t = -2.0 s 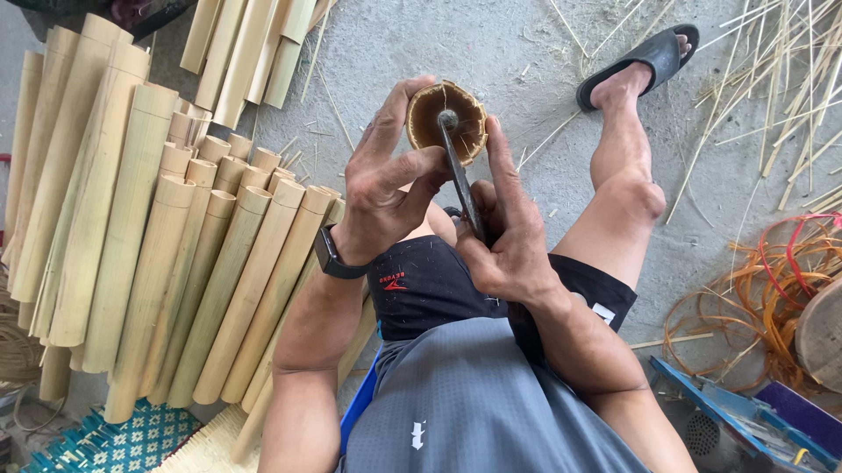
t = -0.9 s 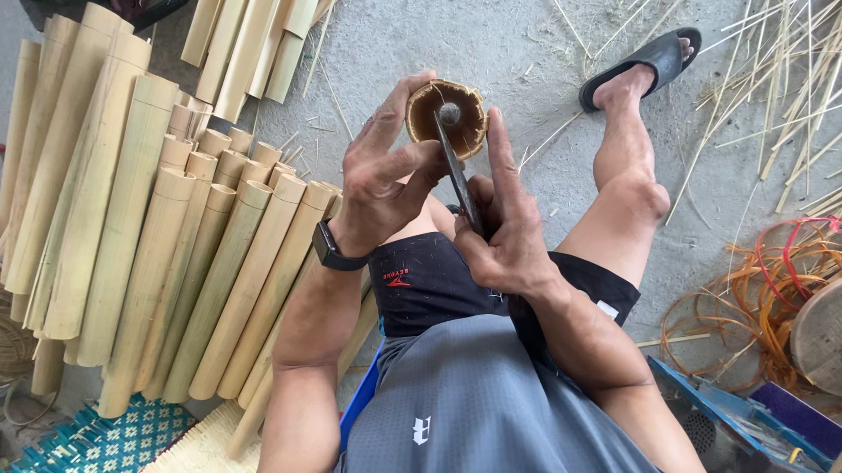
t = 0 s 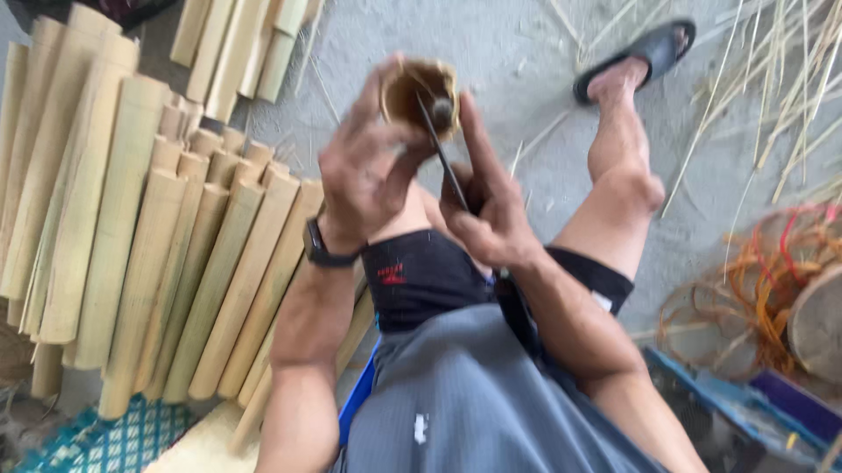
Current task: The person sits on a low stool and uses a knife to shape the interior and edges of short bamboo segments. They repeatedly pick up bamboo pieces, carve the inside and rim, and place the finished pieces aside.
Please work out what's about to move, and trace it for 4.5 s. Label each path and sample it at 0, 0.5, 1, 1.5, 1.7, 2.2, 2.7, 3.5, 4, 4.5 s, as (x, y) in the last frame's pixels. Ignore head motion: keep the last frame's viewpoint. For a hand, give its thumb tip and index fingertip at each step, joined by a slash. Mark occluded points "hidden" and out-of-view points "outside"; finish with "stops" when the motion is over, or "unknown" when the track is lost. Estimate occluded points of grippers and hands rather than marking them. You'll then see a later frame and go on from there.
long black-handled knife: (468, 217) (482, 233) (479, 212) (538, 196) (541, 200) (534, 196) (469, 225) (439, 224) (457, 221) (437, 217)
pale bamboo segment: (421, 101) (409, 94) (395, 44) (339, 108) (336, 119) (383, 84) (404, 112) (368, 128) (342, 115) (368, 128)
left hand: (441, 136)/(427, 123) (435, 143)/(406, 112) (442, 97)/(392, 75) (359, 141)/(310, 144) (370, 165)/(319, 150) (421, 124)/(402, 106) (433, 150)/(424, 135) (394, 157)/(388, 144) (368, 143)/(361, 135) (397, 163)/(382, 148)
right hand: (454, 210)/(477, 96) (430, 156)/(433, 119) (437, 127)/(442, 98) (528, 118)/(534, 73) (528, 121)/(536, 106) (528, 179)/(522, 97) (458, 213)/(462, 120) (428, 218)/(416, 127) (418, 180)/(403, 110) (433, 219)/(430, 119)

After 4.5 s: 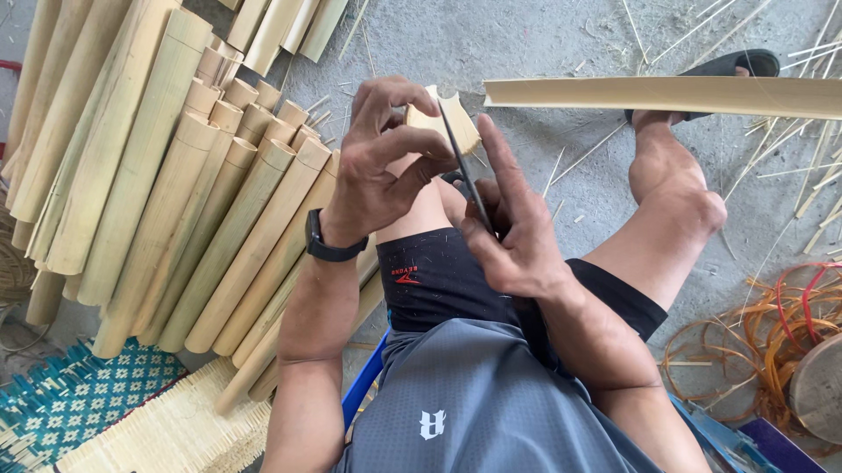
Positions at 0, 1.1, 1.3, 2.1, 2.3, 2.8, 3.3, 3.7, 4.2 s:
long black-handled knife: (487, 226) (482, 246) (494, 248) (485, 232) (489, 234) (501, 241) (488, 229) (496, 271) (499, 248)
pale bamboo segment: (441, 125) (441, 138) (447, 132) (463, 134) (469, 138) (461, 129) (472, 132) (474, 156) (483, 123)
left hand: (460, 165)/(451, 148) (449, 177)/(445, 160) (458, 154)/(453, 137) (460, 168)/(464, 152) (479, 175)/(481, 155) (454, 169)/(446, 155) (466, 175)/(465, 160) (469, 193)/(463, 175) (468, 148)/(458, 137)
right hand: (481, 226)/(502, 126) (466, 215)/(481, 126) (460, 169)/(471, 96) (470, 217)/(512, 126) (469, 220)/(513, 121) (470, 175)/(488, 99) (477, 213)/(526, 123) (478, 222)/(523, 125) (467, 171)/(488, 105)

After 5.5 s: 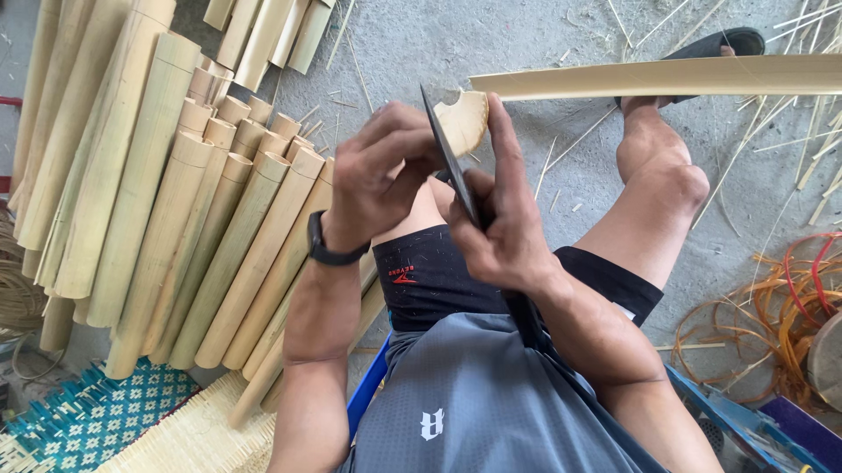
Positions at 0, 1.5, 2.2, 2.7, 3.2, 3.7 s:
long black-handled knife: (475, 221) (494, 231) (490, 193) (484, 196) (488, 204) (485, 220)
pale bamboo segment: (460, 124) (463, 128) (454, 96) (456, 97) (449, 102) (443, 48)
left hand: (447, 161)/(451, 142) (461, 162)/(462, 148) (451, 129)/(424, 96) (450, 137)/(429, 106) (459, 146)/(448, 126) (434, 93)/(428, 91)
right hand: (458, 213)/(511, 111) (475, 215)/(517, 99) (470, 198)/(500, 84) (464, 201)/(496, 81) (471, 208)/(501, 92) (455, 152)/(468, 84)

